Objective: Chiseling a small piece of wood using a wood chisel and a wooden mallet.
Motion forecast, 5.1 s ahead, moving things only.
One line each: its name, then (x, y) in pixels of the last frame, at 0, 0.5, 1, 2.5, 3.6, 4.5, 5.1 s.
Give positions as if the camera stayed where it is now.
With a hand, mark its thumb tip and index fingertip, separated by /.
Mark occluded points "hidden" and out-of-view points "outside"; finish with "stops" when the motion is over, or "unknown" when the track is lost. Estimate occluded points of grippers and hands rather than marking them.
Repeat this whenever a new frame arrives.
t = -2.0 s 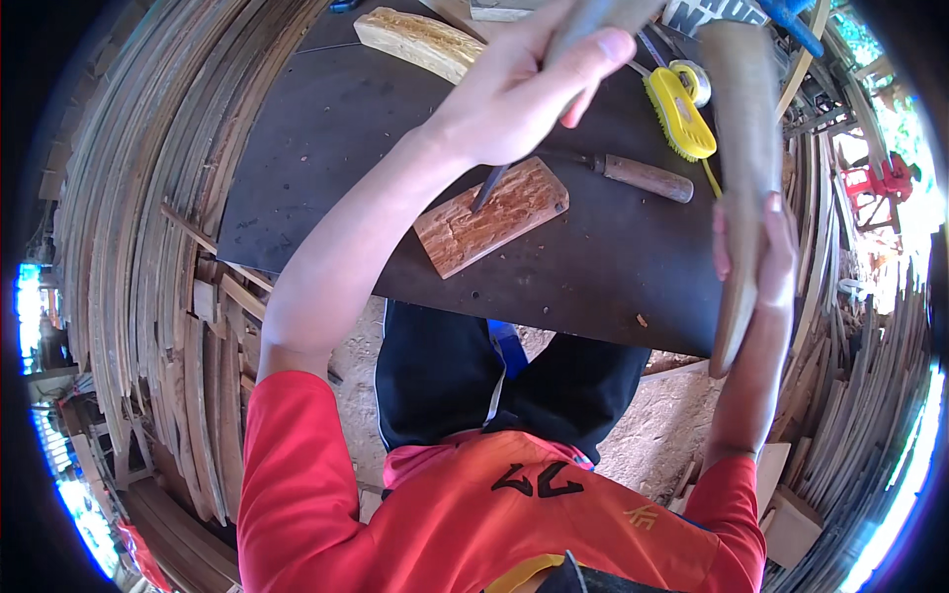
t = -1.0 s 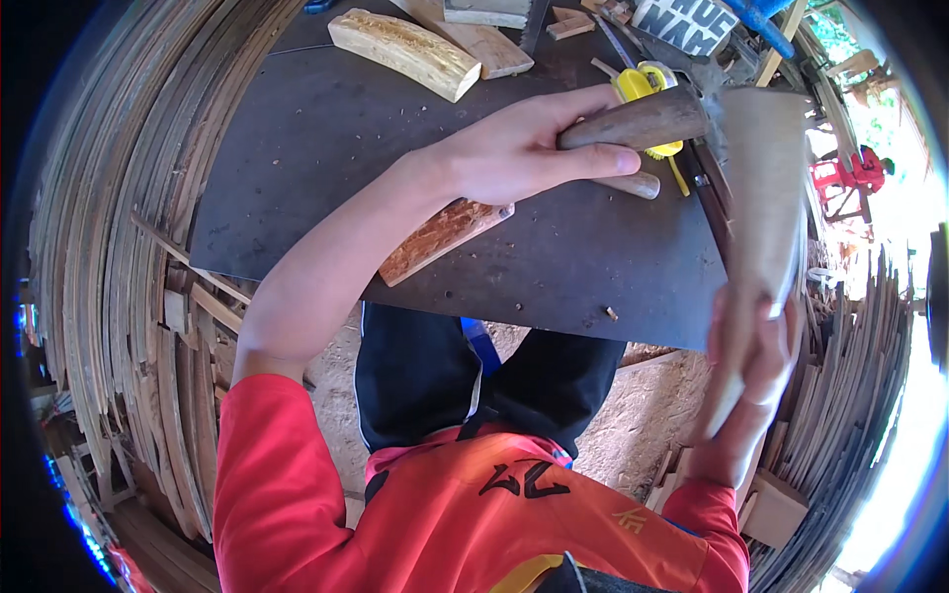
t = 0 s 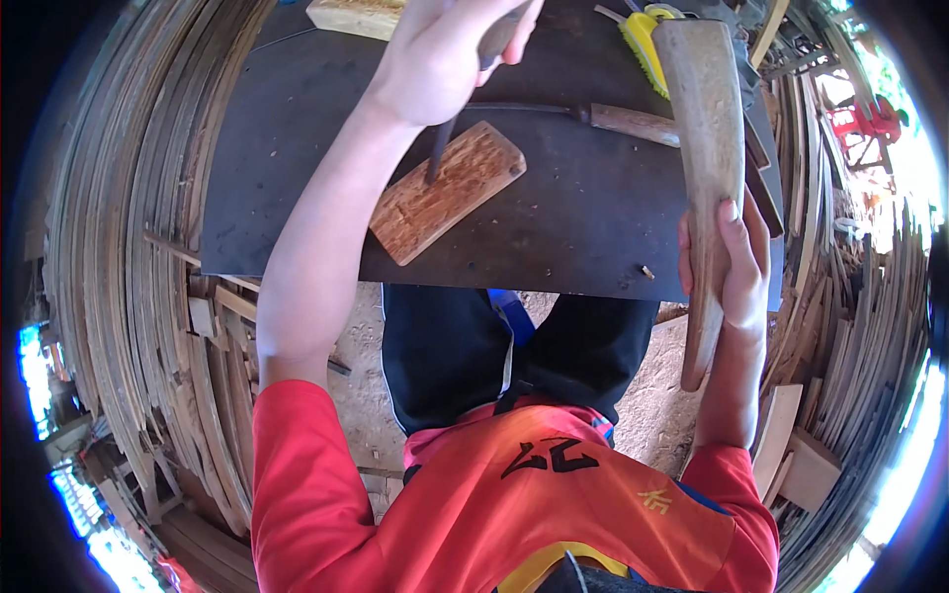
long wooden mallet: (713, 185) (700, 180) (666, 188) (680, 195) (683, 195) (671, 189) (679, 197)
chisel with dark tapered wooden handle: (486, 56) (545, 44) (284, 134) (341, 140) (370, 187) (395, 209) (333, 85)
left hand: outside (599, 35)/(590, 61) (352, 121)/(316, 100) (402, 147)/(378, 124) (399, 203)/(377, 162) (383, 217)/(402, 176) (370, 98)/(356, 69)
right hand: (732, 189)/(696, 179) (714, 180)/(680, 173) (687, 188)/(652, 173) (699, 191)/(661, 175) (699, 191)/(661, 174) (683, 196)/(651, 170) (693, 196)/(658, 179)

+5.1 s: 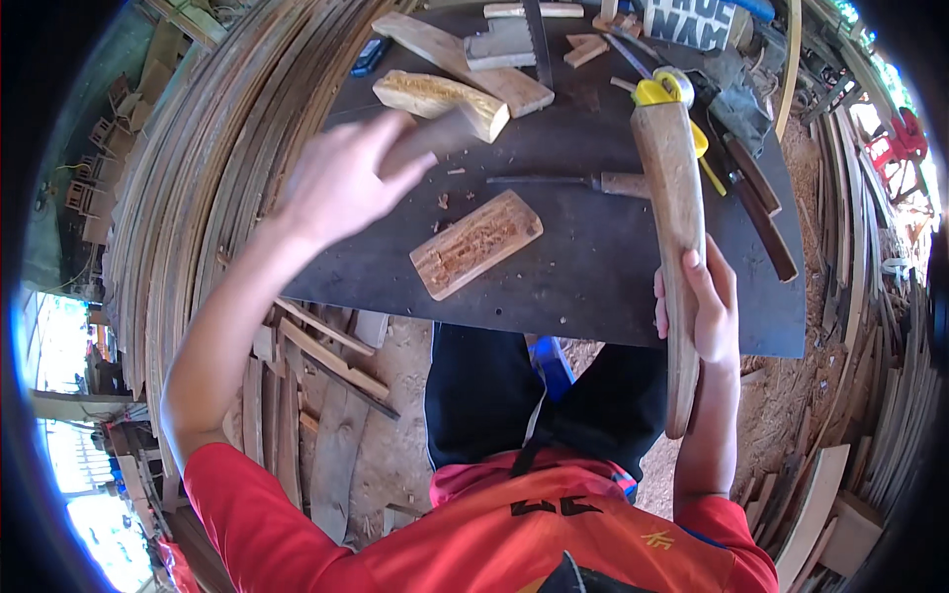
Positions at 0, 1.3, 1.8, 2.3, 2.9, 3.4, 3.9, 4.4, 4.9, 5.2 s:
long wooden mallet: (681, 249) (745, 227) (815, 168) (832, 128) (859, 151) (862, 151) (831, 154) (864, 148) (869, 148) (890, 140)
chisel with dark tapered wooden handle: (393, 159) (586, 90) (608, 101) (618, 102) (625, 121) (620, 108) (551, 90) (608, 106) (612, 117) (616, 116)
left hand: (421, 171)/(410, 147) (627, 83)/(640, 63) (650, 99)/(657, 87) (660, 109)/(668, 96) (677, 128)/(682, 136) (664, 115)/(671, 127) (579, 57)/(602, 59) (647, 99)/(656, 103) (645, 106)/(662, 113) (650, 114)/(662, 115)
right hand: (690, 245)/(665, 235) (770, 239)/(724, 250) (839, 171)/(803, 183) (824, 110)/(799, 135) (843, 140)/(824, 157) (849, 141)/(827, 164) (837, 144)/(817, 171) (881, 146)/(854, 175) (868, 149)/(846, 180) (871, 167)/(852, 170)

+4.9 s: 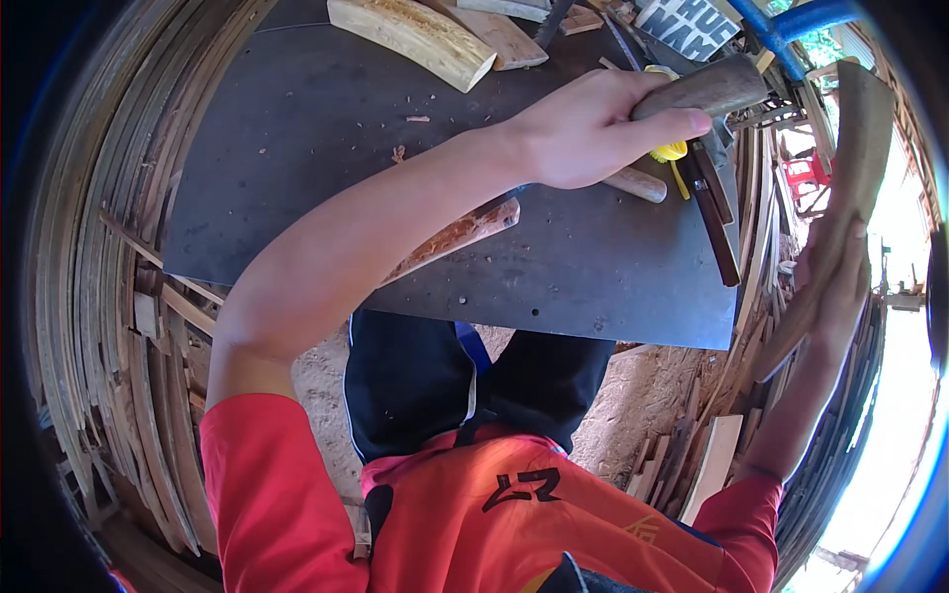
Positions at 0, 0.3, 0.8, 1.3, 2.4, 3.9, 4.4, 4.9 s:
long wooden mallet: (847, 215) (872, 223) (820, 210) (890, 225) (794, 231) (844, 231) (798, 234) (803, 264)
chisel with dark tapered wooden handle: (645, 111) (644, 110) (646, 124) (644, 118) (620, 149) (646, 123) (652, 143) (655, 155)
left hand: (704, 123)/(688, 123) (698, 129)/(683, 123) (692, 151)/(681, 135) (698, 146)/(685, 134) (682, 169)/(665, 157) (719, 124)/(683, 166) (718, 175)/(670, 174) (722, 185)/(662, 190)
right hand: (849, 218)/(814, 226) (852, 238)/(825, 223) (832, 226)/(805, 220) (888, 229)/(846, 215) (823, 246)/(794, 252) (864, 244)/(841, 226) (830, 254)/(803, 251) (808, 273)/(768, 269)

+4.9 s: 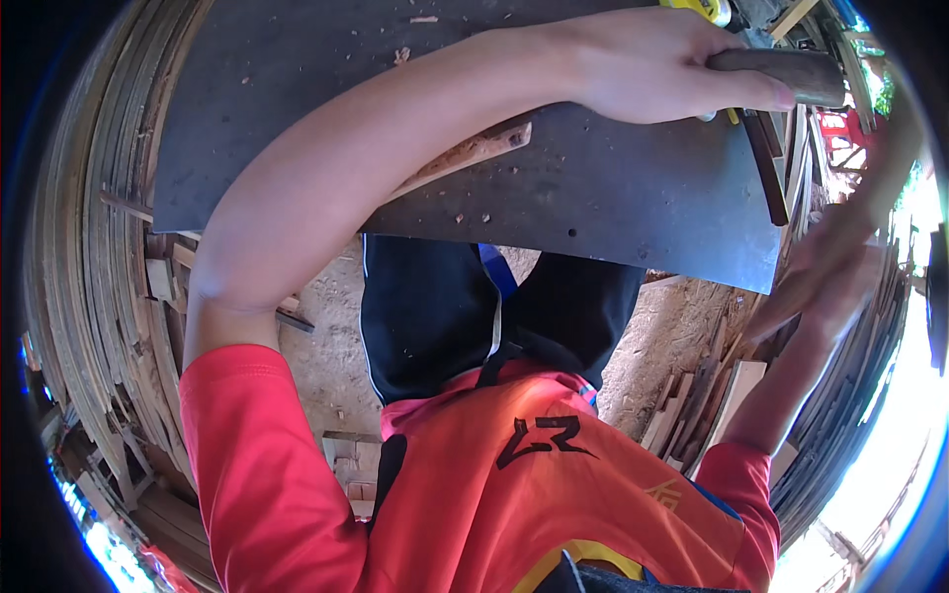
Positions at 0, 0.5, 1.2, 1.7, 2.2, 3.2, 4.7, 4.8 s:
long wooden mallet: (857, 219) (846, 226) (786, 202) (735, 199) (865, 245) (739, 193) (728, 194) (729, 193)
chisel with dark tapered wooden handle: (715, 64) (712, 71) (615, 39) (674, 35) (733, 64) outside (607, 20) (607, 20)
narrow chisel with lighter wooden handle: (695, 93) (695, 93) (695, 93) (695, 93) (695, 93) (695, 93) (261, 66) (233, 124)
left hand: (796, 108)/(719, 105) (794, 112)/(704, 114) outside/(715, 25) outside/(707, 30) (795, 101)/(750, 106) (641, 30)/outside (214, 32)/outside (183, 102)/(294, 37)
right hand: (863, 230)/(819, 216) (860, 223)/(808, 218) (808, 204)/(757, 202) (760, 207)/(716, 201) (874, 257)/(826, 222) (750, 194)/(720, 173) (738, 194)/(717, 173) (737, 197)/(717, 173)

